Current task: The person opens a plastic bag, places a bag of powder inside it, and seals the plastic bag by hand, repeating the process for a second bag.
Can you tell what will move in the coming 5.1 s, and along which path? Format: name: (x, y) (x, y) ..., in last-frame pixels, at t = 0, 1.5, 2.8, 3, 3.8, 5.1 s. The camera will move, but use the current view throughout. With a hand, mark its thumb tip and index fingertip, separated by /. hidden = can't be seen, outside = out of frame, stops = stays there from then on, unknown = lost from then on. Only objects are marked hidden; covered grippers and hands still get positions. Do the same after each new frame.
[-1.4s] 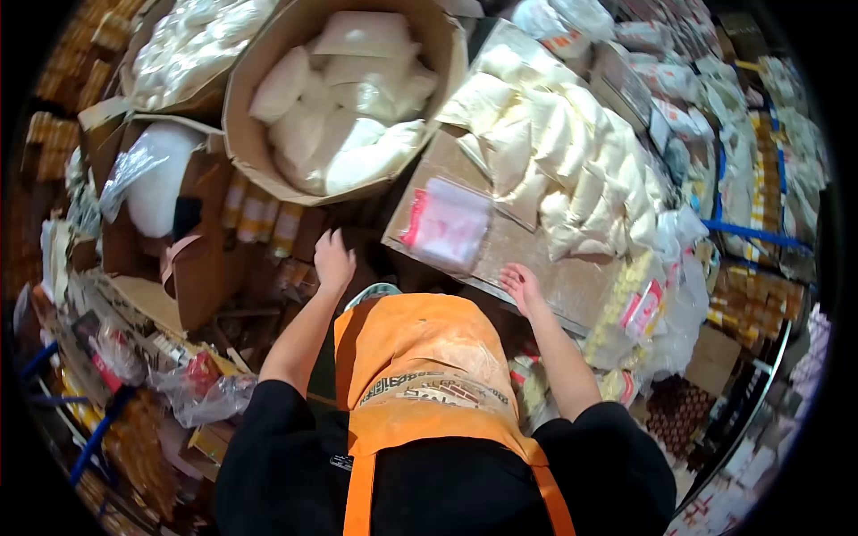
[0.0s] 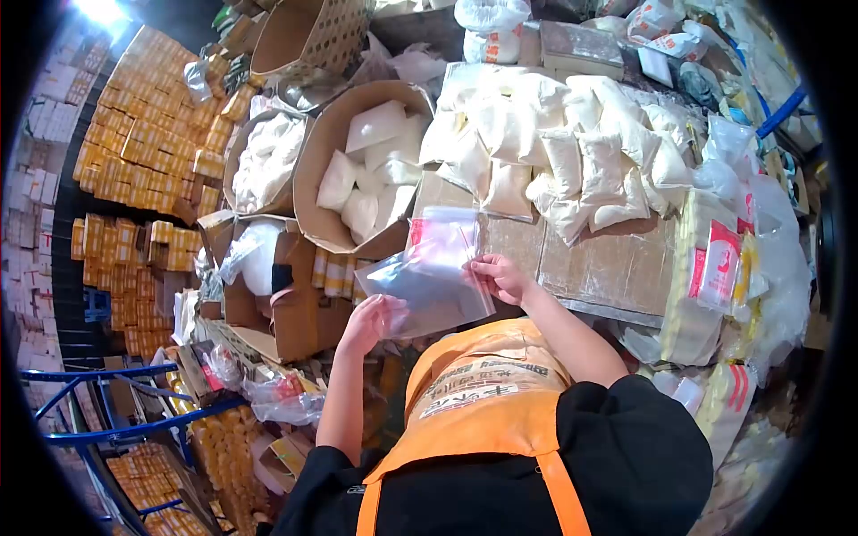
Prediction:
clear zip-top plastic bag: (426, 289) (496, 374) (565, 356) (528, 331) (434, 294) (625, 388)
left hand: (379, 294)/(391, 295) (533, 390)/(528, 403) (526, 337)/(530, 336) (494, 339)/(498, 320) (467, 280)/(473, 293) (643, 376)/(627, 407)
right hand: (475, 258)/(466, 261) (532, 398)/(525, 400) (529, 345)/(531, 345) (492, 315)/(494, 317) (466, 292)/(472, 293) (642, 391)/(642, 403)

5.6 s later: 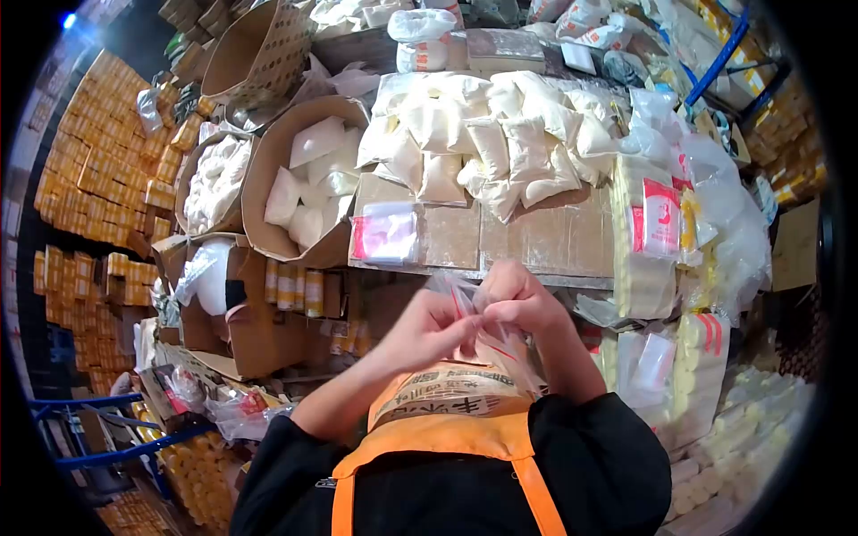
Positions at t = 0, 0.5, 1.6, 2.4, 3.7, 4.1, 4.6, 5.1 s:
clear zip-top plastic bag: (480, 328) (410, 310) (500, 208) (523, 195) (424, 298) (443, 289) (454, 276) (442, 271)
bag of white powder: (526, 147) (526, 147) (526, 147) (526, 147) (524, 139) (530, 167) (503, 147) (475, 143)
left hand: (478, 317)/(475, 335) (398, 304)/(392, 299) (486, 218)/(487, 210) (505, 213)/(496, 180) (393, 324)/(394, 302) (415, 309)/(419, 293) (420, 293)/(429, 288) (413, 289)/(415, 279)
right hand: (495, 309)/(518, 318) (424, 312)/(426, 306) (497, 226)/(495, 222) (509, 174)/(534, 164) (515, 153)/(538, 139) (533, 171)/(529, 168) (524, 131)/(492, 128) (468, 135)/(439, 138)

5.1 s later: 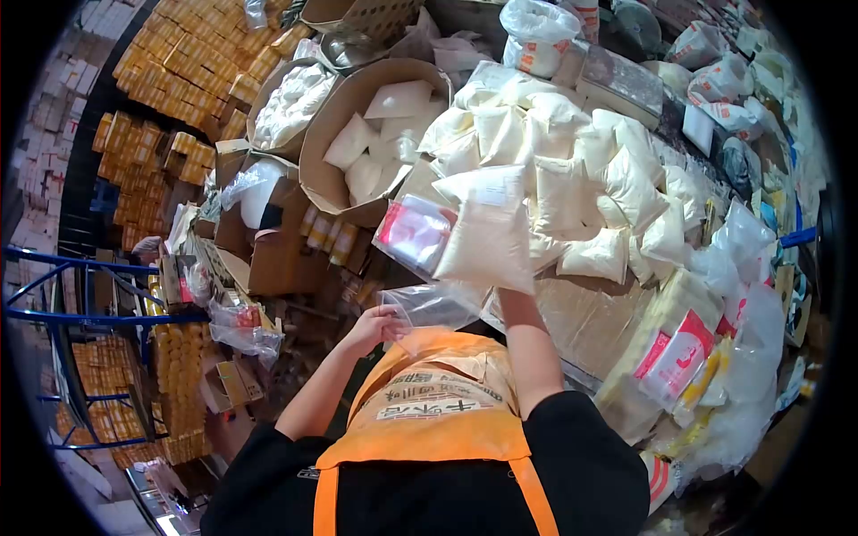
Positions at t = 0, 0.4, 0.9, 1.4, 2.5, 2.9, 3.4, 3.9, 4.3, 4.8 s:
clear zip-top plastic bag: (429, 308) (418, 299) (444, 263) (459, 253) (448, 263) (448, 245) (480, 266) (465, 286) (497, 267) (481, 282)
bag of white powder: (485, 230) (533, 205) (454, 291) (570, 241) (452, 279) (442, 292) (460, 309) (427, 291) (453, 290) (452, 289)
left hand: (392, 313)/(402, 303) (388, 300)/(396, 290) (427, 267)/(436, 264) (434, 239)/(446, 238) (454, 218)/(457, 230) (445, 225)/(458, 227) (461, 260)/(474, 253) (462, 306)/(476, 298) (473, 268)/(486, 265) (468, 253)/(485, 267)
right hand: (489, 211)/(463, 194) (553, 191)/(525, 168) (436, 269)/(449, 242) (590, 231)/(552, 198) (464, 253)/(457, 244) (443, 251)/(454, 240) (462, 268)/(466, 269) (465, 286)/(475, 293) (500, 289)/(509, 295) (496, 285)/(485, 289)

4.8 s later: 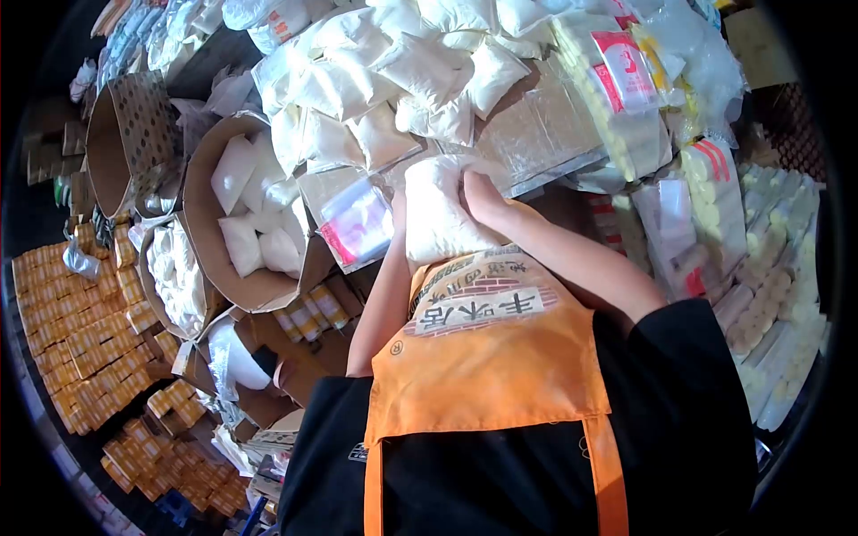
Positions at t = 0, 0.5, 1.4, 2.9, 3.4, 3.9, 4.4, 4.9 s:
clear zip-top plastic bag: (453, 181) (449, 209) (468, 182) (471, 174) (466, 175) (474, 179) (476, 177) (480, 174)
bag of white powder: (444, 210) (448, 219) (468, 179) (471, 174) (465, 172) (473, 177) (474, 174) (479, 171)
left hand: (419, 173)/(442, 168) (474, 199)/(480, 192) (445, 198)/(450, 211) (447, 182)/(445, 181) (464, 196)/(465, 180) (462, 199)/(459, 200) (454, 197)/(451, 196) (469, 192)/(466, 189)
right hand: (465, 170)/(461, 184) (462, 191)/(463, 196) (491, 153)/(489, 153) (481, 146)/(482, 146) (487, 188)/(483, 187) (494, 176)/(495, 178) (498, 160)/(498, 159) (502, 169)/(495, 168)

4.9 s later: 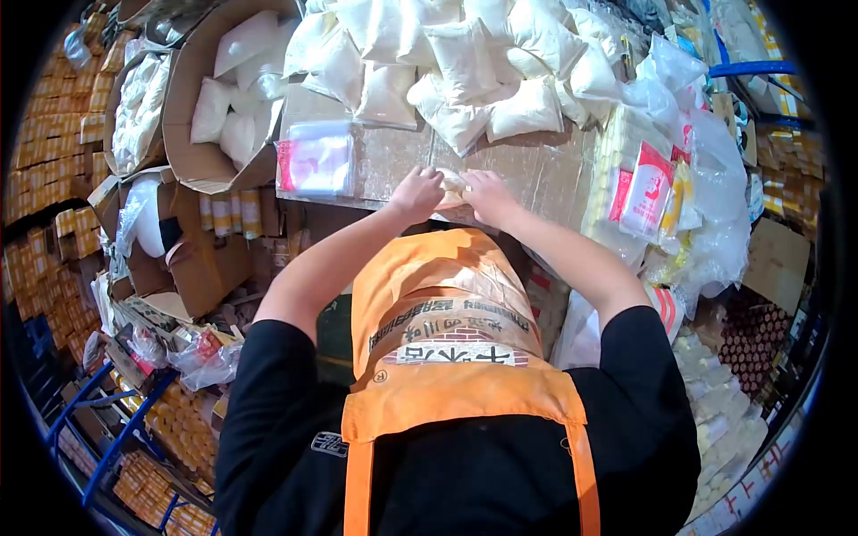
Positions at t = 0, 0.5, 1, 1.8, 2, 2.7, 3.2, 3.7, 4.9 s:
clear zip-top plastic bag: (452, 189) (456, 189) (448, 178) (448, 175) (444, 175) (433, 178) (422, 176) (413, 167) (448, 161)
bag of white powder: (452, 186) (444, 179) (446, 173) (443, 169) (440, 170) (433, 176) (422, 173) (413, 163) (445, 156)
left hand: (431, 198)/(430, 194) (450, 192)/(444, 176) (457, 187)/(443, 181) (464, 182)/(463, 177) (461, 185)/(460, 181) (405, 196)/(403, 187) (407, 192)/(404, 186) (411, 177)/(409, 175) (449, 167)/(449, 162)
right hand: (473, 198)/(469, 193) (467, 187)/(466, 183) (468, 180)/(466, 178) (479, 183)/(479, 180) (477, 185)/(478, 181) (470, 189)/(474, 188) (449, 186)/(450, 180) (423, 174)/(421, 168) (462, 169)/(466, 168)

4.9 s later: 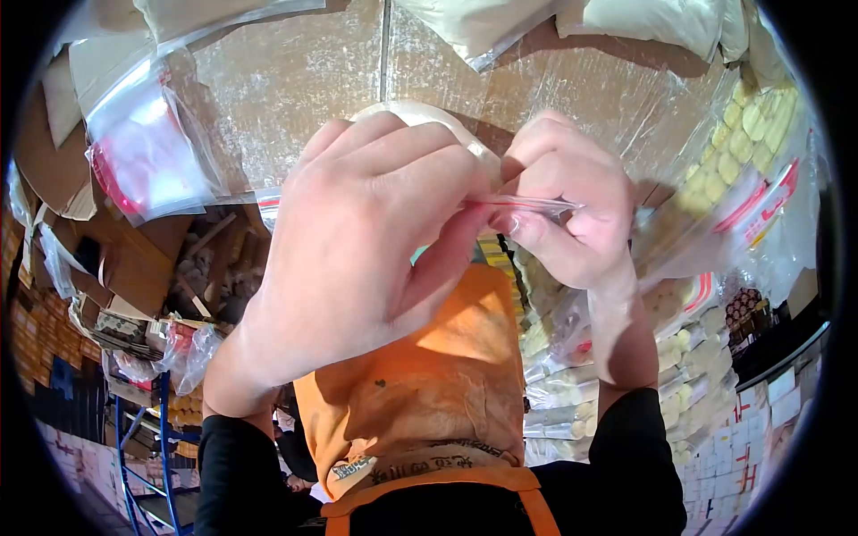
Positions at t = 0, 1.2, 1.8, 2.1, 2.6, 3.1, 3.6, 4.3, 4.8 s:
clear zip-top plastic bag: (449, 167) (402, 184) (380, 180) (410, 155) (365, 117) outside (365, 395) (20, 267) (185, 18)
bag of white powder: (436, 141) (402, 172) (379, 174) (410, 150) (367, 131) outside (365, 395) (20, 267) (185, 18)
left hand: (453, 205)/(458, 195) (351, 199)/(343, 192) (276, 203)/(267, 201) (262, 228)/(228, 147) (240, 103)/(300, 75) outside/(207, 518) (203, 396)/(220, 350) (45, 295)/(40, 286) (116, 287)/(112, 280)
right hand: (505, 206)/(518, 200) (476, 186)/(465, 177) (536, 173)/(548, 183) (596, 173)/(619, 134) (439, 80)/(456, 26) outside/(508, 498) (400, 403)/(338, 242) unknown

